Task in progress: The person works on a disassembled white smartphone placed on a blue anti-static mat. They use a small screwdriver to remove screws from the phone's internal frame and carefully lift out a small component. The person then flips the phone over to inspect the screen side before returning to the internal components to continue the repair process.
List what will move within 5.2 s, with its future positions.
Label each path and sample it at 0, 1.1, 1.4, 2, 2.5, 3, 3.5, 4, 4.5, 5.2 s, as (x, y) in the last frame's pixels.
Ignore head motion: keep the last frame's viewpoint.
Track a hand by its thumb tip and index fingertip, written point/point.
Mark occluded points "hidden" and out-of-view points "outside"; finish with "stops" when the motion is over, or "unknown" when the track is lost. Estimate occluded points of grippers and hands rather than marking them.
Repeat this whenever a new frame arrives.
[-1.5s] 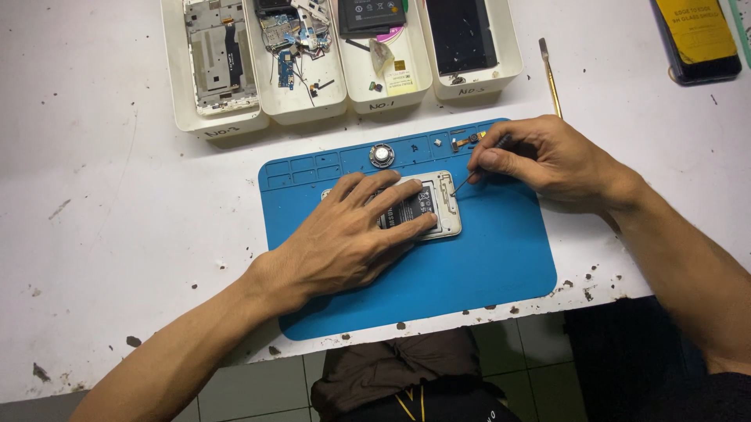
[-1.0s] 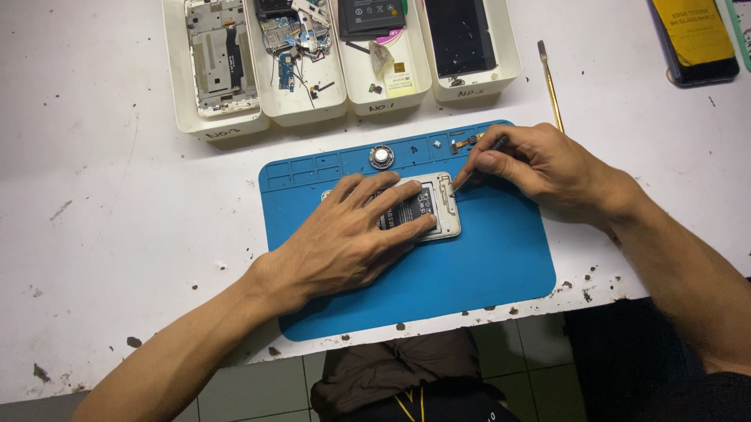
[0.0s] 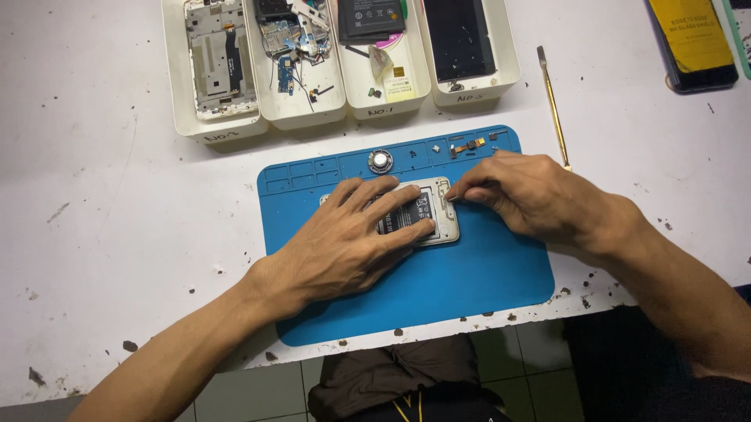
right hand: (473, 200)/(458, 192) (453, 193)/(456, 201) (451, 187)/(445, 188) (461, 175)/(449, 173) (455, 178)/(450, 178) (451, 191)/(444, 184) (450, 198)/(429, 158) (474, 189)/(436, 167) (463, 201)/(446, 199) (464, 191)/(454, 195)

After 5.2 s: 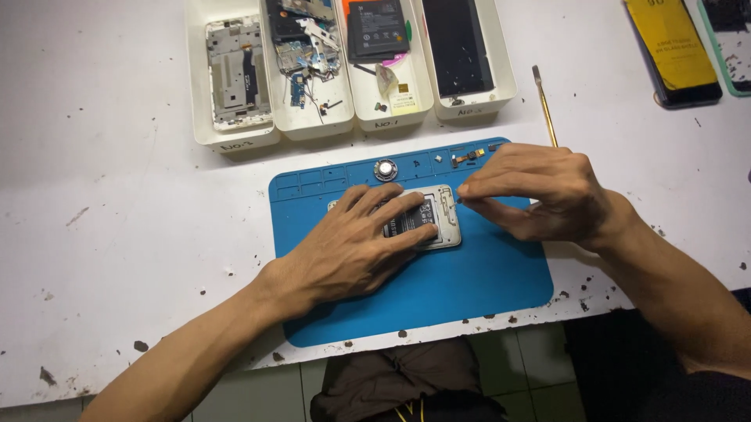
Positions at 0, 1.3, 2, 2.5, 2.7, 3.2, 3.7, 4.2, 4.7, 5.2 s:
small black-handled precision screwdriver: (479, 192) (475, 188) (475, 190) (472, 184) (476, 181) (478, 198) (481, 168) (496, 142) (472, 136) (443, 162)
left hand: (409, 255)/(439, 229) (407, 258)/(438, 230) (411, 259)/(448, 228) (412, 258)/(447, 229) (412, 260)/(447, 229) (413, 258)/(447, 229) (413, 260)/(447, 229) (412, 261)/(447, 229) (413, 255)/(435, 219) (371, 177)/(388, 147)
right hand: (466, 193)/(457, 197) (447, 203)/(459, 186) (454, 212)/(455, 194) (466, 208)/(448, 180) (469, 201)/(454, 172) (470, 214)/(448, 201) (457, 182)/(456, 170) (490, 135)/(468, 120) (471, 148)/(466, 113) (435, 160)/(429, 157)

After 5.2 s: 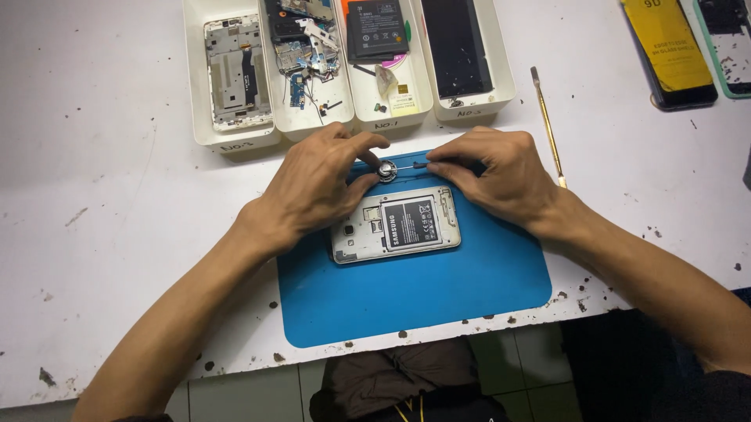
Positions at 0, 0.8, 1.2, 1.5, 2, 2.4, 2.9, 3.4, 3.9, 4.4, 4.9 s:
small black-handled precision screwdriver: (441, 163) (436, 169) (437, 168) (438, 175) (446, 168) (462, 160) (455, 154) (457, 155) (502, 192) (498, 195) (497, 198)
left hand: (370, 177)/(386, 148) (374, 175)/(386, 170) (375, 173)/(385, 175) (379, 169)/(385, 178) (374, 173)/(376, 174) (375, 173)/(380, 171) (372, 173)/(379, 171) (372, 172)/(379, 171) (417, 230)/(428, 205) (431, 247)/(438, 222) (431, 247)/(441, 221)
right hand: (434, 161)/(427, 157) (429, 168)/(411, 163) (435, 177)/(420, 175) (431, 176)/(421, 175) (440, 171)/(431, 167) (446, 159)/(442, 156) (437, 150)/(430, 154) (451, 151)/(440, 154) (511, 187)/(490, 188) (507, 189)/(487, 192) (506, 191)/(485, 193)

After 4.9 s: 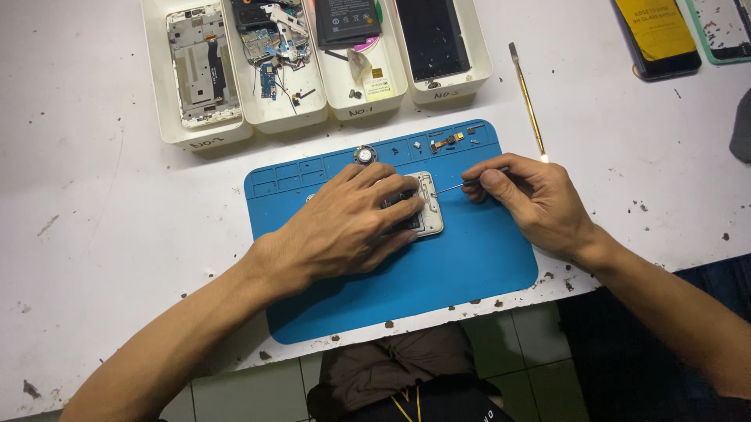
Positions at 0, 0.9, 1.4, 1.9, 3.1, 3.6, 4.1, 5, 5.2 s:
small black-handled precision screwdriver: (479, 181) (477, 179) (475, 187) (477, 183) (476, 190) (475, 197) (478, 189) (462, 194) (463, 195)
left hand: (413, 235)/(423, 207) (411, 235)/(424, 207) (412, 236)/(423, 206) (413, 235)/(424, 205) (416, 216)/(424, 189) (421, 214)/(430, 211) (412, 208)/(425, 205) (403, 209)/(407, 202) (402, 209)/(407, 201)
right hand: (487, 172)/(467, 177) (486, 171)/(465, 175) (475, 180)/(459, 180) (482, 175)/(465, 179) (490, 183)/(469, 186) (492, 188)/(468, 192) (498, 181)/(475, 185) (467, 184)/(448, 189) (469, 186)/(449, 189)

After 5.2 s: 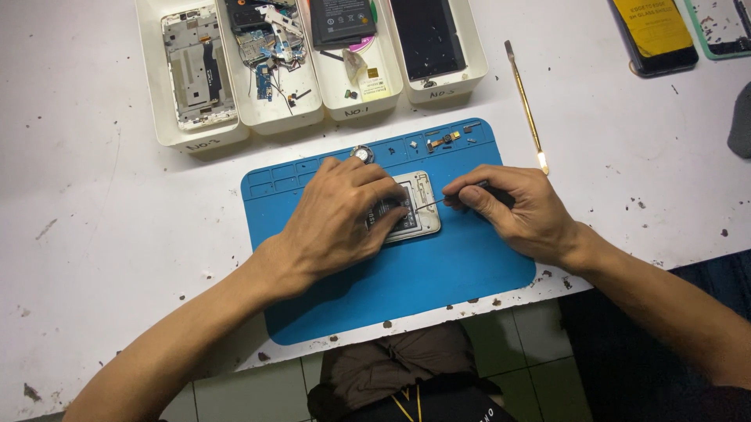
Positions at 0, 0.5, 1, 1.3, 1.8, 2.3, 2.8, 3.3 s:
small black-handled precision screwdriver: (460, 193) (466, 194) (466, 197) (468, 196) (470, 195) (471, 197) (473, 190) (459, 166)
left hand: (400, 209)/(405, 201) (414, 211)/(414, 204) (412, 209)/(417, 204) (413, 210)/(421, 206) (414, 209)/(424, 206) (416, 209)/(424, 207) (411, 208)/(420, 196) (403, 231)/(415, 202)
right hand: (466, 185)/(446, 188) (483, 186)/(461, 187) (483, 188)/(459, 190) (484, 188)/(462, 189) (488, 189)/(465, 190) (488, 190)/(466, 191) (493, 183)/(470, 185) (450, 165)/(438, 171)

